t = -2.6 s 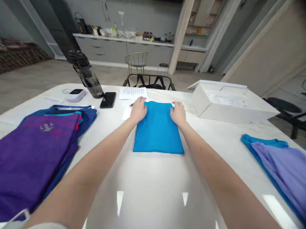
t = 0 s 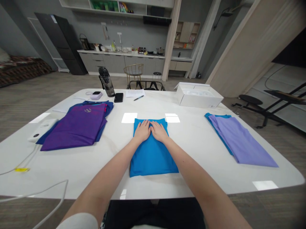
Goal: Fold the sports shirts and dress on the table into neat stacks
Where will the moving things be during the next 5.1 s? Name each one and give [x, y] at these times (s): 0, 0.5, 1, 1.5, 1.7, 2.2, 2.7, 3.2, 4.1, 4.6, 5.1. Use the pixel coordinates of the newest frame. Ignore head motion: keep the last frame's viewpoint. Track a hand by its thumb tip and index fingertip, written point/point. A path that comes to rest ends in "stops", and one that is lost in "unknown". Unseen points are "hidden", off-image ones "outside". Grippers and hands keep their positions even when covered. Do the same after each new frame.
plain blue sports shirt: [153, 146] [153, 145] [152, 144] [152, 145] [152, 146] [153, 147] [153, 145] [178, 150] [259, 138] [237, 137] [237, 133]
left hand: [150, 127]/[150, 121] [148, 129]/[147, 123] [153, 147]/[153, 138] [153, 163]/[155, 149] [150, 169]/[153, 152] [142, 127]/[135, 120] [143, 125]/[140, 124] [168, 121]/[167, 119] [243, 115]/[241, 114] [215, 118]/[210, 113] [192, 124]/[196, 121]
right hand: [151, 127]/[150, 122] [159, 128]/[162, 122] [154, 148]/[152, 138] [156, 161]/[155, 148] [159, 167]/[158, 152] [161, 127]/[166, 127] [162, 124]/[164, 123] [196, 128]/[195, 128] [279, 112]/[280, 113] [248, 124]/[247, 122] [206, 123]/[204, 120]

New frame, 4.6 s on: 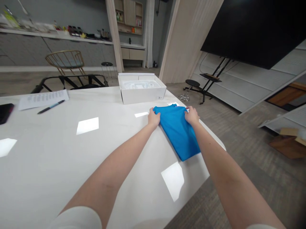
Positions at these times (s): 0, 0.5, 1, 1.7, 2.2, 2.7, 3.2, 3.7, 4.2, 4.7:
purple jersey with pink striped sleeve: outside outside outside outside outside [70, 150] [98, 153] [101, 158] [89, 168] [76, 171]
left hand: [160, 113]/[154, 108] [131, 131]/[135, 125] outside/[5, 162] outside outside [101, 167]/[103, 168] [77, 137]/[73, 131] [95, 129]/[98, 122] [87, 129]/[88, 131] unknown
right hand: [187, 112]/[187, 109] [147, 124]/[146, 121] [36, 167]/[36, 163] outside outside [85, 130]/[89, 129] [95, 156]/[101, 151] [72, 193]/[83, 186] outside [31, 194]/[50, 192]

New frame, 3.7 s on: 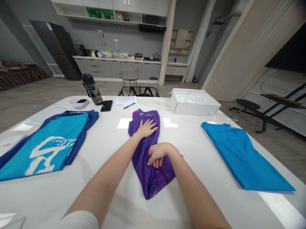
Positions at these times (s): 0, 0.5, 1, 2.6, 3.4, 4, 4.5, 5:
purple jersey with pink striped sleeve: [150, 153] [145, 157] [138, 155] [139, 153] [142, 151] [151, 154] stops
right hand: [147, 168]/[153, 166] [141, 192]/[141, 187] [135, 156]/[139, 160] [123, 124]/[126, 121] [169, 120]/[169, 121] [189, 120]/[192, 117] [164, 124]/[167, 120] [169, 122]/[173, 117]

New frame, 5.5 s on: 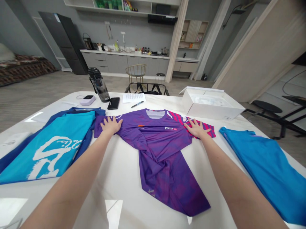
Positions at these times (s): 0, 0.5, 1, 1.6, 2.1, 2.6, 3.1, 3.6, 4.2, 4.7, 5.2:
purple jersey with pink striped sleeve: [163, 156] [163, 154] [161, 149] [156, 173] [157, 180] [153, 190] [153, 181] [157, 175] [156, 171] [157, 164] [160, 162]
left hand: [122, 119]/[114, 116] [139, 126]/[136, 119] [167, 179]/[168, 164] outside outside outside outside/[134, 217] [148, 157]/[146, 143] [152, 135]/[148, 127] [154, 123]/[151, 117] [154, 122]/[150, 117]
right hand: [185, 123]/[189, 118] [191, 120]/[193, 118] [170, 161]/[169, 160] [176, 223]/[177, 209] outside outside outside/[201, 220] [170, 158]/[171, 145] [164, 130]/[168, 123] [165, 123]/[169, 117] unknown

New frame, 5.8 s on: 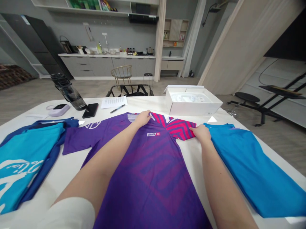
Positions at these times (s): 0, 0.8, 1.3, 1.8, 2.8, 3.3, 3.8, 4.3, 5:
purple jersey with pink striped sleeve: [146, 165] [148, 162] [147, 163] [129, 162] [127, 168] [127, 162] [125, 163] [127, 172] [123, 187]
left hand: [150, 116]/[151, 113] [155, 113]/[156, 113] [154, 114]/[156, 114] [145, 107]/[145, 107] [117, 133]/[114, 136] [114, 113]/[114, 113] [111, 119]/[112, 115] [131, 143]/[132, 132] [132, 153]/[134, 142]
right hand: [190, 128]/[196, 129] [183, 126]/[185, 128] [188, 117]/[189, 118] [125, 126]/[132, 127] [144, 114]/[145, 114] [152, 108]/[152, 108] [149, 111]/[150, 109] [140, 139]/[141, 132] [150, 191]/[148, 175]

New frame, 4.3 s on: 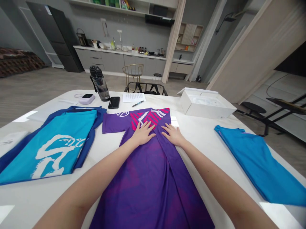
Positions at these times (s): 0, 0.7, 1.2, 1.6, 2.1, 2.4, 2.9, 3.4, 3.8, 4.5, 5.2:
purple jersey with pink striped sleeve: [151, 159] [151, 169] [148, 172] [150, 176] [153, 185] [150, 180] [149, 178] [152, 173] [149, 171] [144, 162] [146, 156]
left hand: [156, 134]/[155, 126] [158, 143]/[157, 134] outside/[200, 226] outside outside outside outside [159, 183]/[163, 174] [148, 155]/[148, 144] [114, 116]/[116, 113] [113, 113]/[112, 115]
right hand: [162, 133]/[161, 127] [177, 173]/[174, 161] [200, 217]/[192, 204] outside/[202, 217] outside outside outside [179, 191]/[177, 190] [160, 137]/[159, 134] [157, 134]/[158, 129] [165, 125]/[165, 123]

